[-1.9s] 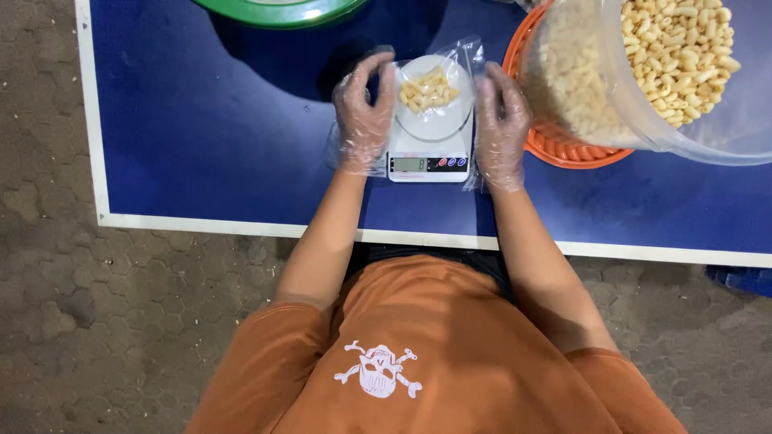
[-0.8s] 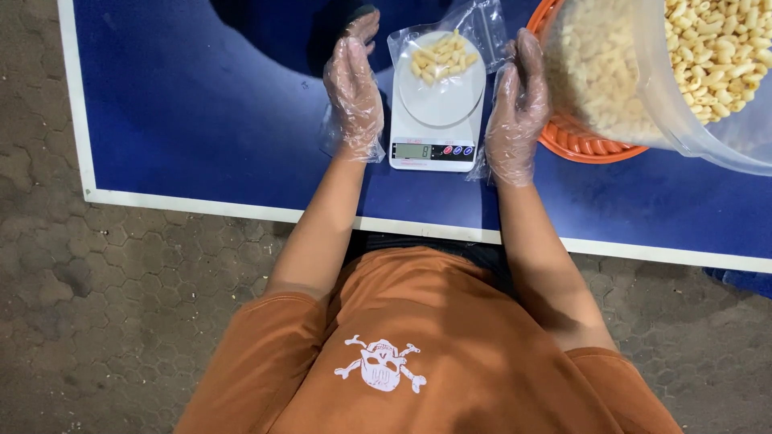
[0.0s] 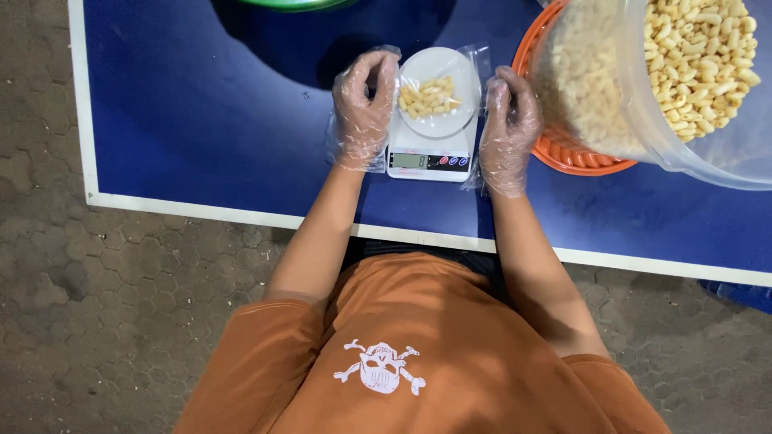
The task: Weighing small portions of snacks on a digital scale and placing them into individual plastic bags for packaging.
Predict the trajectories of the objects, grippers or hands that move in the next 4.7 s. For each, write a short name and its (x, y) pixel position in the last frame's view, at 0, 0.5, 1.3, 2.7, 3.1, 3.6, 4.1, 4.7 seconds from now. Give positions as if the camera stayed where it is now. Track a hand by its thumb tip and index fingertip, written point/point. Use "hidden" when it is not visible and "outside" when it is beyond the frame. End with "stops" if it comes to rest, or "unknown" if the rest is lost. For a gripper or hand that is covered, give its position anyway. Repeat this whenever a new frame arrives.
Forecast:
clear zip bag of yellow snacks: (432, 96) (433, 97) (433, 97) (493, 163) outside hidden hidden hidden
left hand: (388, 63)/(393, 60) (347, 62)/(373, 52) (368, 60)/(386, 58) (492, 128)/(479, 124) outside outside outside outside
right hand: (501, 87)/(500, 75) (511, 89)/(510, 65) (510, 90)/(497, 85) (493, 120)/(502, 114) (496, 128)/(499, 124) (509, 132)/(508, 131) stops

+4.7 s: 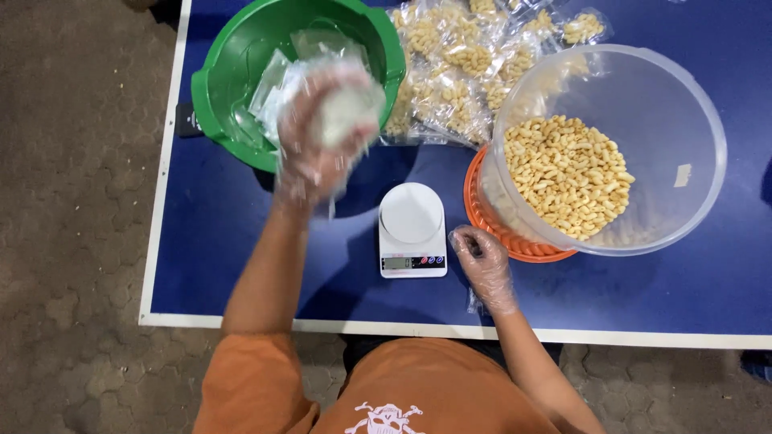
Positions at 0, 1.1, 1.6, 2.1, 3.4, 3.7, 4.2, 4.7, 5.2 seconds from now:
small clear zip bag: (345, 118) (438, 300) (403, 239) (394, 160) stops
left hand: (372, 122)/(342, 75) (439, 322)/(431, 303) (406, 256)/(414, 236) (409, 164)/(397, 126) (415, 172)/(401, 135) (422, 174)/(398, 138) (423, 176)/(399, 140) (414, 169)/(401, 138) (412, 169)/(402, 137)
right hand: (456, 238)/(456, 238) (431, 311)/(420, 310) (470, 292)/(446, 274) (556, 190)/(514, 169) (384, 152)/(389, 135) (389, 134)/(396, 122) (382, 140)/(379, 131) (538, 124)/(548, 153) (543, 172)/(533, 149)

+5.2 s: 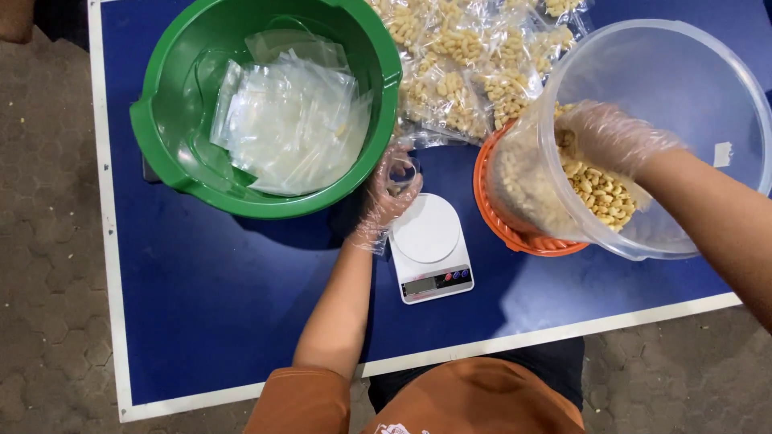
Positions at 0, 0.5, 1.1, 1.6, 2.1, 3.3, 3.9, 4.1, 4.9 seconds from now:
left hand: (419, 178)/(404, 144) (420, 178)/(412, 151) (421, 182)/(406, 148) (424, 185)/(397, 152) (422, 182)/(399, 147) (420, 178)/(412, 151) (421, 179)/(403, 144) (422, 180)/(398, 144) (436, 181)/(412, 149)
right hand: (568, 161)/(550, 137) (615, 136)/(605, 155) (419, 175)/(419, 185) (406, 162)/(409, 142) (413, 150)/(399, 110) (580, 195)/(559, 199) (601, 104)/(627, 134) (503, 177)/(510, 173) (410, 175)/(423, 171)

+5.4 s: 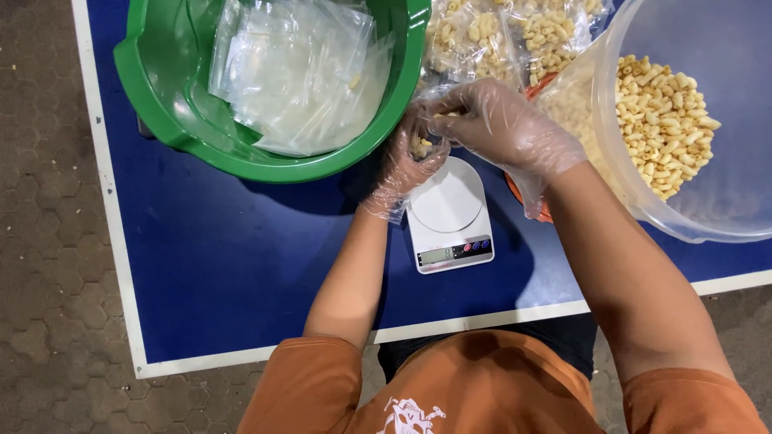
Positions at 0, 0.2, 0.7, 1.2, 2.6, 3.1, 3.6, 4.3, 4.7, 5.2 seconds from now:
small clear zip bag: (423, 140) (423, 140) (417, 140) (420, 135) (419, 142) (418, 140) (447, 166) (462, 200) (446, 195) (434, 196)
left hand: (448, 142)/(424, 105) (446, 146)/(416, 106) (440, 138)/(430, 114) (441, 135)/(427, 100) (440, 142)/(426, 109) (448, 149)/(430, 121) (482, 201)/(483, 114) (486, 248)/(489, 130) (449, 141)/(444, 110) (402, 117)/(418, 97)
right hand: (430, 128)/(416, 120) (425, 119)/(412, 112) (573, 123)/(570, 107) (641, 124)/(594, 147) (515, 121)/(499, 99) (432, 136)/(410, 109) (450, 197)/(450, 171) (480, 211)/(481, 207) (493, 179)/(499, 172) (483, 185)/(491, 166)

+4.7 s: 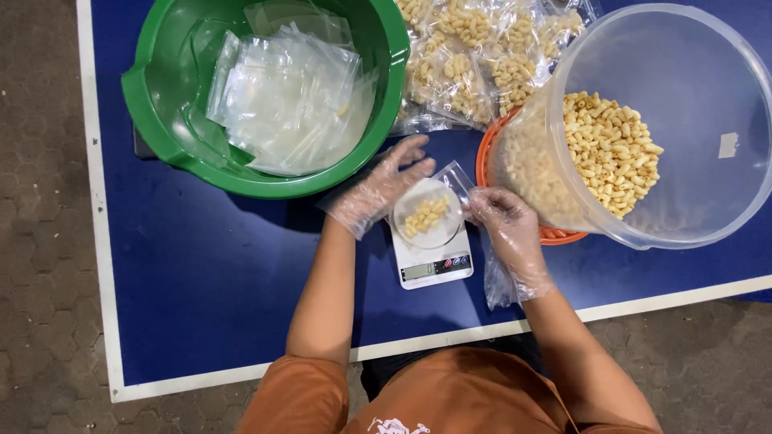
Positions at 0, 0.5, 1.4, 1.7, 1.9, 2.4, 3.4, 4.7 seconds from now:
small clear zip bag: (429, 212) (419, 214) (419, 214) (419, 214) (419, 214) (413, 188) (411, 158) (411, 154)
left hand: (431, 163)/(427, 136) (389, 141)/(403, 125) (386, 143)/(404, 133) (384, 147)/(405, 139) (387, 146)/(408, 137) (396, 149)/(402, 132) (427, 162)/(411, 136) (428, 162)/(404, 127)
right hand: (473, 198)/(477, 192) (463, 204)/(470, 187) (481, 222)/(480, 197) (473, 220)/(475, 197) (466, 218)/(477, 194) (446, 167)/(456, 172) (580, 169)/(562, 164) (454, 142)/(433, 134)

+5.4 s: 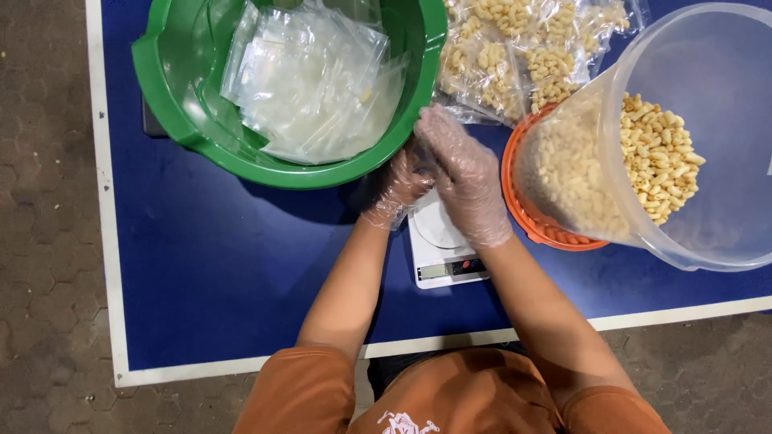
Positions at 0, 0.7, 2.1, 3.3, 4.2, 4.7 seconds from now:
small clear zip bag: (423, 154) (424, 145) (447, 143) (475, 155) (464, 211) (464, 211)
left hand: (448, 169)/(426, 115) (473, 150)/(461, 104) (387, 129)/(369, 93) (452, 173)/(455, 111) (424, 136)/(430, 140) unknown
right hand: (435, 143)/(415, 120) (424, 153)/(429, 129) (252, 223)/(209, 215) (512, 177)/(508, 185) (535, 230)/(534, 200) (547, 237)/(538, 204)

